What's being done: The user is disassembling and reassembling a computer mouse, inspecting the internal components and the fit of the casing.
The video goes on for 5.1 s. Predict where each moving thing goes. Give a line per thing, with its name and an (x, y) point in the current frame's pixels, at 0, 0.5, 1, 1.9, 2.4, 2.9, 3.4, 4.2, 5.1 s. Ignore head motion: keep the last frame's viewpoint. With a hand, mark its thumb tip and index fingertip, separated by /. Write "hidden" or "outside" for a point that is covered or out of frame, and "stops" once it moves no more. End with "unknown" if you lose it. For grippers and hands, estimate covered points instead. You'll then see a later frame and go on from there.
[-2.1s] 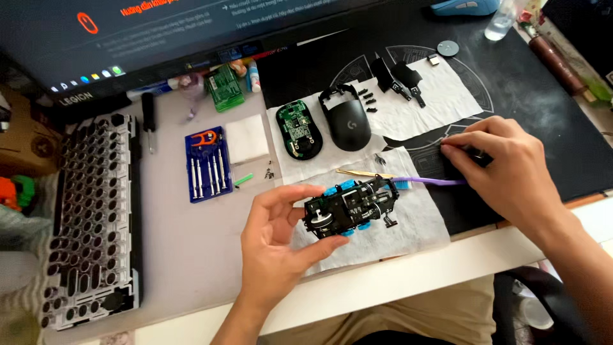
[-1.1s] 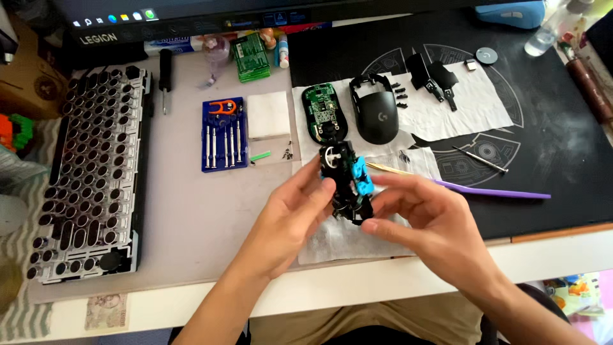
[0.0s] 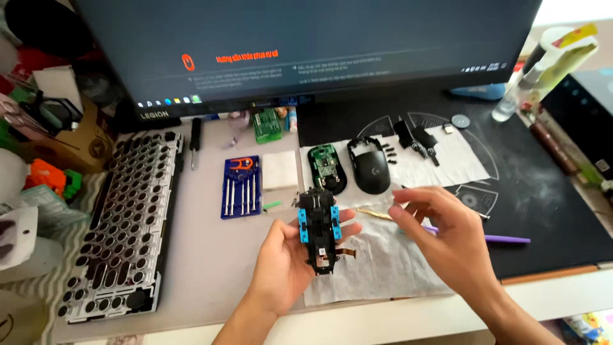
black mouse inner frame with blue side parts: (319, 230) (318, 226) (307, 213) (320, 244) (354, 258) (350, 260) (335, 257) (338, 265) (334, 275)
black mouse top shell with G logo: (369, 166) (369, 166) (363, 162) (367, 205) (366, 217) (344, 214) (332, 229) (334, 239) (331, 249)
left hand: (301, 229)/(339, 209) (305, 224)/(324, 202) (299, 214)/(304, 198) (302, 212)/(334, 215) (342, 241)/(340, 225) (345, 246)/(318, 215) (322, 235)/(296, 200) (321, 231)/(325, 220) (318, 244)/(323, 225)
right hand: (393, 212)/(392, 202) (383, 197)/(385, 174) (349, 180)/(369, 146) (389, 220)/(370, 184) (387, 219)/(357, 191) (379, 241)/(363, 209) (373, 251)/(353, 217) (376, 258)/(350, 231) (376, 268)/(352, 233)

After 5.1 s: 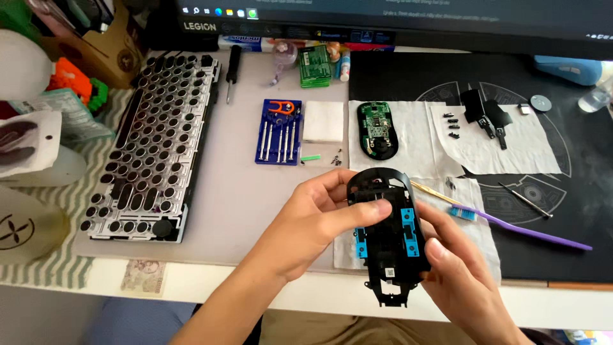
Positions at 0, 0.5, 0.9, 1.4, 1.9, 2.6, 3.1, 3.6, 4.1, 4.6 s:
black mouse inner frame with blue side parts: (386, 244) (380, 236) (372, 233) (372, 227) (381, 233) (376, 222) (380, 222) (405, 217) (427, 238) (424, 259)
black mouse top shell with G logo: (385, 216) (383, 224) (376, 227) (378, 226) (388, 231) (386, 220) (373, 204) (385, 208) (390, 229) (395, 250)
left hand: (385, 208)/(385, 189) (375, 194)/(373, 194) (370, 194)/(374, 190) (372, 191)/(381, 188) (376, 196)/(379, 199) (368, 185)/(374, 198) (357, 181)/(354, 180) (374, 229)/(379, 175) (402, 277)/(393, 181) (402, 305)/(402, 227)
right hand: (434, 245)/(405, 203) (428, 241)/(395, 205) (418, 240)/(391, 205) (416, 241)/(391, 202) (432, 224)/(397, 198) (440, 222)/(400, 194) (419, 296)/(431, 220) (443, 248)/(443, 230) (455, 274)/(479, 258) (441, 293)/(471, 270)

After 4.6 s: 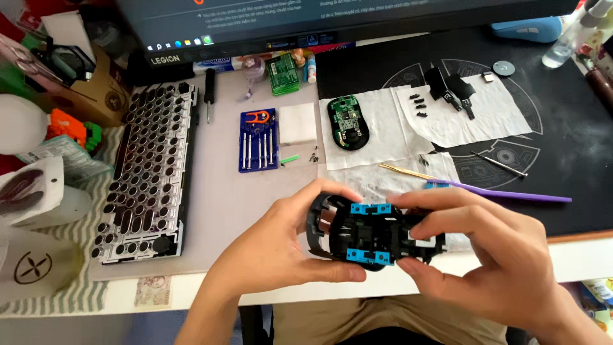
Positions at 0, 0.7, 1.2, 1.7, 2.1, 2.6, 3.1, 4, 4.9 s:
black mouse inner frame with blue side parts: (378, 233) (369, 239) (366, 241) (366, 243) (367, 234) (380, 247) (379, 241) (372, 249) (362, 248)
black mouse top shell with G logo: (352, 229) (350, 234) (349, 235) (356, 231) (355, 226) (369, 240) (365, 235) (360, 243) (352, 241)
left hand: (363, 277)/(359, 208) (368, 281)/(372, 206) (369, 282)/(373, 206) (376, 264)/(378, 196) (364, 259)/(372, 192) (376, 274)/(380, 188) (380, 270)/(380, 201) (377, 279)/(383, 200) (373, 289)/(377, 203)
right hand: (398, 261)/(419, 235) (391, 276)/(409, 251) (384, 276)/(402, 253) (384, 275)/(401, 259) (392, 267)/(394, 240) (382, 277)/(392, 229) (388, 264)/(390, 217) (390, 277)/(382, 224) (394, 281)/(378, 239)

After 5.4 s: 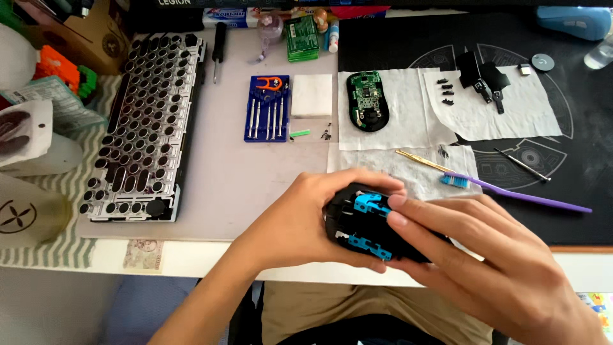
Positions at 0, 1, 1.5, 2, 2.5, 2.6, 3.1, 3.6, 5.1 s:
black mouse inner frame with blue side parts: (374, 227) (385, 210) (394, 202) (372, 190) (382, 198) (390, 194) (406, 162) (439, 201) (424, 222)
black mouse top shell with G logo: (366, 220) (378, 204) (381, 194) (365, 189) (359, 197) (360, 197) (392, 180) (398, 205) (391, 220)
left hand: (384, 271)/(400, 189) (388, 251)/(388, 137) (389, 248)/(394, 159) (381, 198)/(374, 150) (372, 234)/(369, 146) (397, 239)/(379, 146) (405, 227)/(377, 136) (409, 247)/(395, 157) (398, 267)/(389, 158)
right hand: (398, 265)/(393, 219) (422, 238)/(411, 229) (402, 232)/(429, 191) (382, 227)/(403, 195) (384, 235)/(413, 184) (397, 231)/(416, 179) (420, 215)/(407, 162) (405, 225)/(403, 197) (418, 235)/(419, 175)

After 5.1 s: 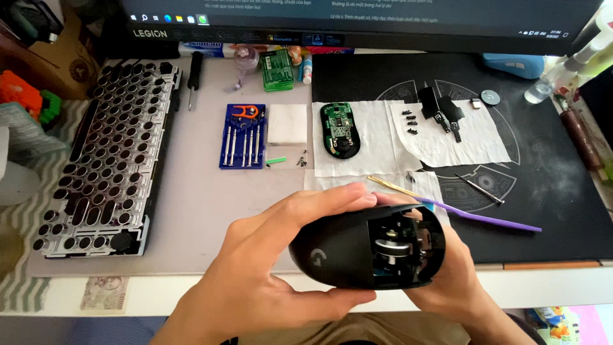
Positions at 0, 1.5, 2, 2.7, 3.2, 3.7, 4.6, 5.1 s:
black mouse inner frame with blue side parts: (395, 249) (370, 251) (373, 248) (369, 193) (351, 217) (355, 229) (345, 212) (350, 207)
black mouse top shell with G logo: (364, 247) (352, 248) (360, 246) (352, 209) (347, 199) (351, 220) (343, 203) (346, 199)
left hand: (372, 296)/(360, 193) (340, 292)/(348, 203) (344, 293)/(352, 199) (337, 230)/(336, 171) (357, 247)/(345, 171) (335, 220)/(353, 198) (324, 203)/(312, 207) (327, 200)/(314, 209)
right hand: (390, 260)/(389, 202) (383, 267)/(396, 215) (378, 255)/(377, 229) (369, 242)/(360, 219) (378, 226)/(364, 237) (393, 219)/(380, 197) (378, 218)/(381, 189) (380, 210)/(380, 187)

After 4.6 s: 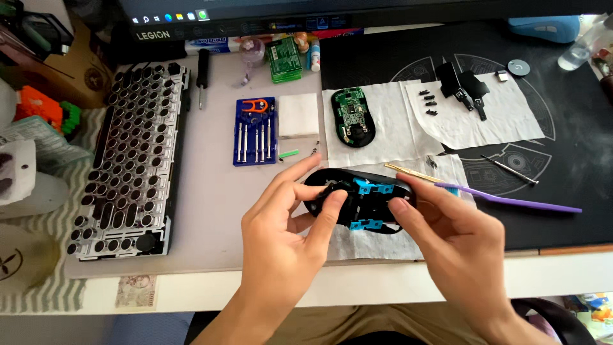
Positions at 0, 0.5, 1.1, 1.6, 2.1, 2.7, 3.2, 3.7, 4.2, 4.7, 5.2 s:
black mouse inner frame with blue side parts: (362, 204) (366, 199) (362, 200) (365, 198) (362, 201) (361, 196) (375, 203) (366, 202) (368, 205) (369, 208) (368, 216)
black mouse top shell with G logo: (359, 196) (362, 191) (360, 196) (362, 195) (358, 198) (356, 190) (356, 181) (338, 179) (341, 182) (345, 185) (343, 193)
left hand: (338, 197)/(327, 202) (341, 194)/(329, 203) (337, 190)/(331, 181) (339, 189)/(343, 176) (339, 191)/(347, 170) (337, 189)/(344, 154) (317, 178)/(352, 170) (327, 188)/(330, 166) (341, 199)/(323, 180) (343, 196)/(326, 160) (346, 200)/(329, 168)
right hand: (397, 209)/(399, 178) (399, 200)/(398, 175) (397, 200)/(392, 180) (403, 197)/(398, 175) (404, 196)/(388, 183) (400, 204)/(392, 180) (379, 220)/(386, 216) (396, 218)/(388, 211) (393, 214)/(381, 212) (392, 211)/(385, 220) (388, 219)/(394, 240)

